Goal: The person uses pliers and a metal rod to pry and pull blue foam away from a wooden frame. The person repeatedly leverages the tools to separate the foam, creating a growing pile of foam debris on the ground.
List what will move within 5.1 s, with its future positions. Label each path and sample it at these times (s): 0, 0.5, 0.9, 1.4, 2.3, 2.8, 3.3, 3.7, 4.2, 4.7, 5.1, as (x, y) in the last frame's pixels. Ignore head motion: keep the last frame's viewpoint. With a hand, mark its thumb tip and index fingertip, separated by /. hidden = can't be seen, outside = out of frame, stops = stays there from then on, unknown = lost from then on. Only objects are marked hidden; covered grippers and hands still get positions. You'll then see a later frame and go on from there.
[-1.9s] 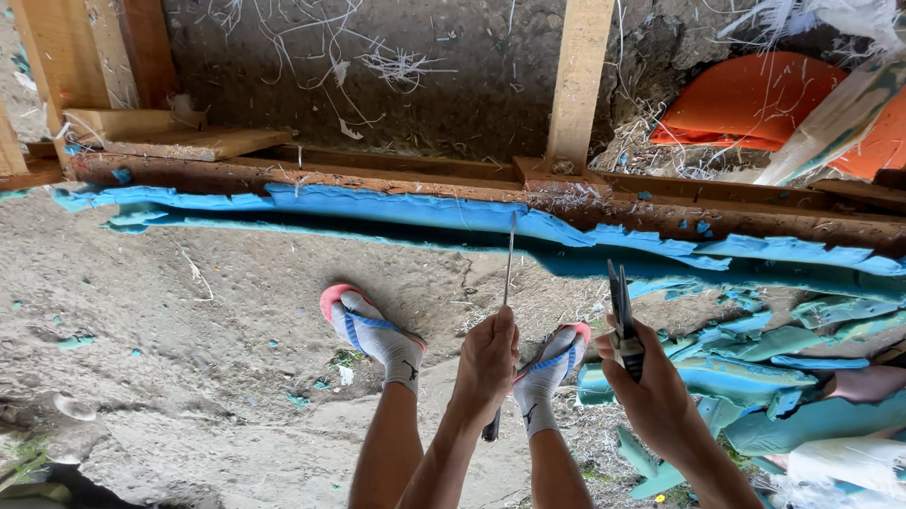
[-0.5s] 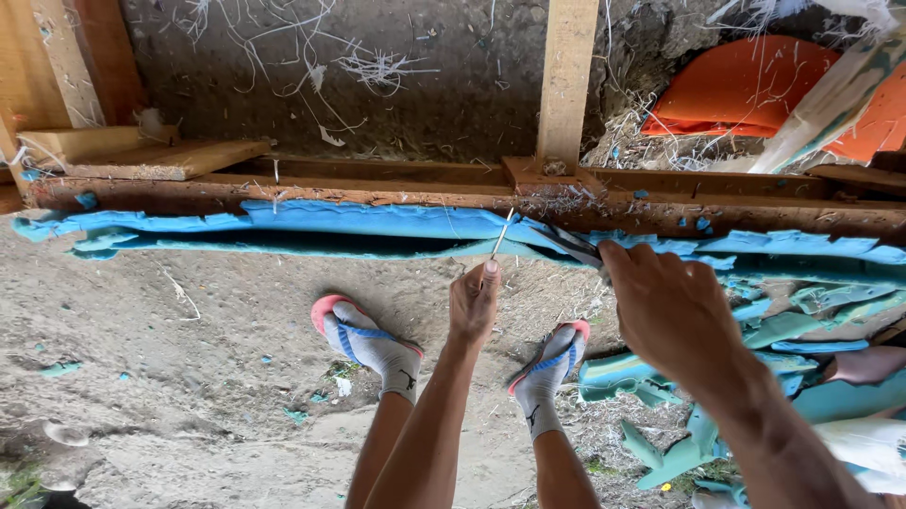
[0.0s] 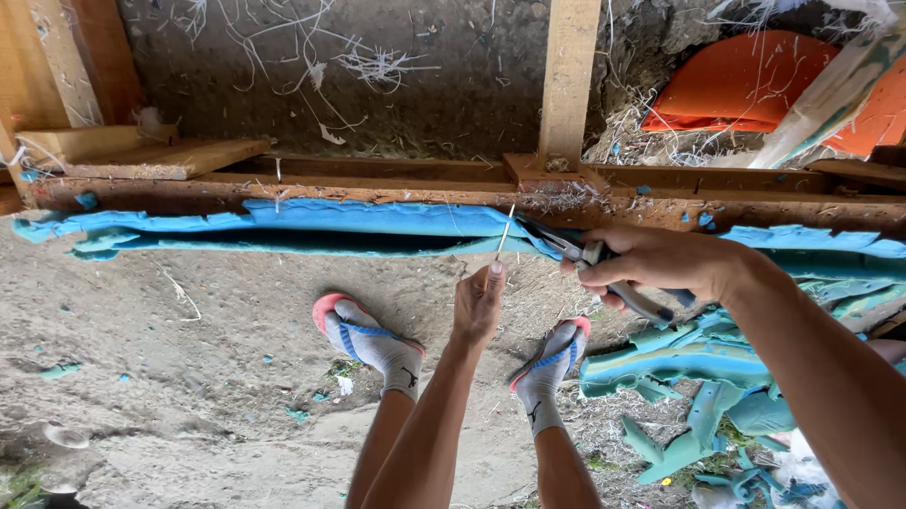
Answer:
needle-nose pliers: (602, 263) (546, 307) (534, 312) (533, 317) (598, 371) (554, 287) (539, 274) (540, 264) (532, 292) stops
thin metal rod with black handle: (493, 269) (490, 326) (514, 393) (506, 330) (507, 281) (468, 356) (466, 408) (471, 392) (471, 319) (485, 326) (484, 331)
left hand: (502, 241)/(492, 282) (485, 321)/(495, 357) (519, 385)/(526, 425) (507, 317)/(517, 354) (518, 255)/(523, 277) (470, 347)/(478, 379) (462, 403)/(482, 431) (466, 389)/(480, 421) (470, 319)/(493, 342) (485, 315)/(502, 351) (484, 320)/(501, 355)
right hand: (579, 279)/(573, 278) (536, 324)/(544, 307) (521, 328)/(526, 308) (525, 332)/(526, 310) (577, 389)/(573, 364) (540, 305)/(536, 280) (529, 291)/(543, 266) (538, 285)/(553, 256) (512, 299)/(510, 304) (519, 308)/(527, 297) (517, 311)/(524, 301)

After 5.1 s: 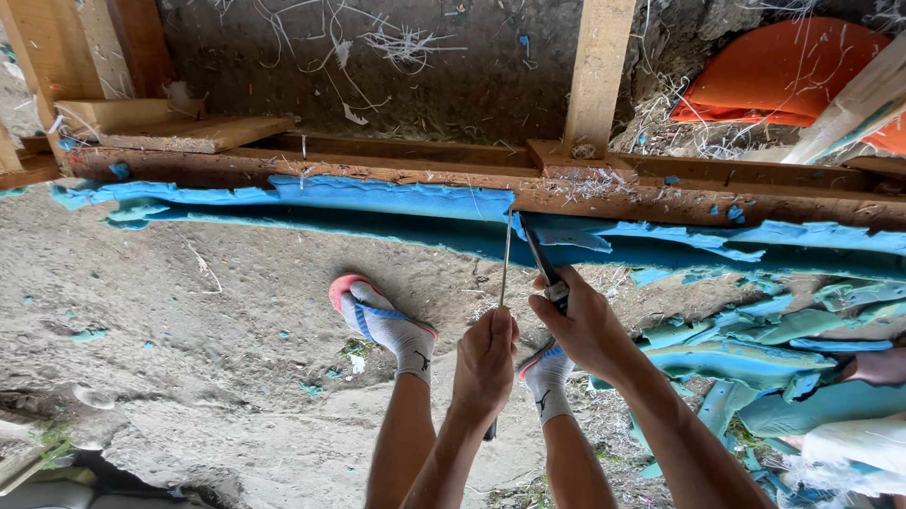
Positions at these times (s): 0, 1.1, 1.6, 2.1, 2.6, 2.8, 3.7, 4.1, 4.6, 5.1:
needle-nose pliers: (552, 284) (554, 290) (556, 292) (569, 299) (571, 279) (567, 268) (554, 280) (522, 263) (630, 302) (656, 321)
thin metal rod with black handle: (500, 317) (511, 307) (506, 266) (504, 303) (515, 261) (511, 246) (463, 327) (490, 358) (511, 342) (505, 332)
left hand: (501, 306)/(516, 342) (509, 296)/(524, 336) (508, 239)/(523, 253) (508, 287)/(515, 328) (522, 229)/(536, 262) (528, 193)/(534, 208) (470, 322)/(478, 344) (490, 355)/(510, 361) (513, 349)/(522, 332) (519, 348)/(511, 316)
right hand: (533, 299)/(541, 289) (534, 306)/(539, 296) (539, 312)/(542, 294) (551, 318)/(556, 296) (549, 298)/(551, 278) (547, 286)/(551, 268) (537, 302)/(530, 283) (501, 254)/(516, 254) (603, 302)/(601, 280) (649, 329)/(618, 302)

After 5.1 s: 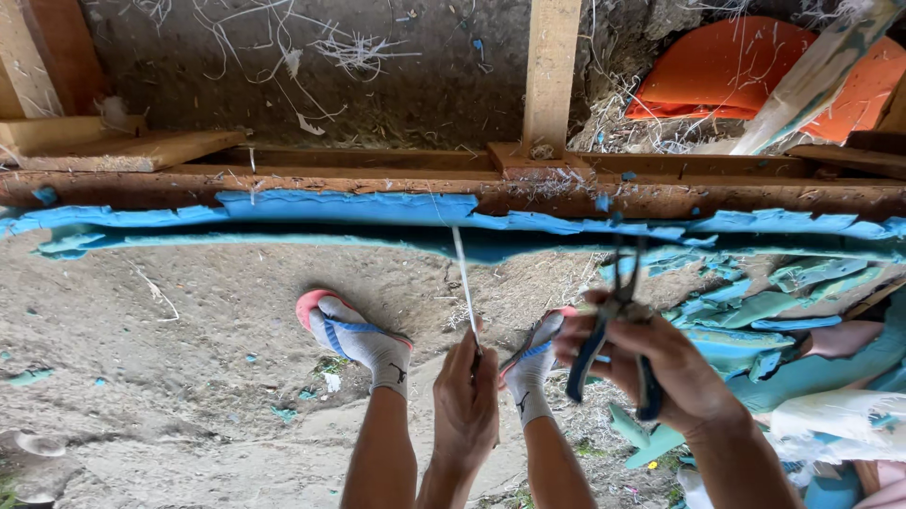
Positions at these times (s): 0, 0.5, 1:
needle-nose pliers: (620, 314) (664, 304) (592, 343)
left hand: (489, 352)/(480, 320) (474, 340)/(469, 308) (479, 333)/(474, 296)
right hand: (613, 323)/(583, 298) (653, 324)/(622, 281) (582, 369)/(574, 330)

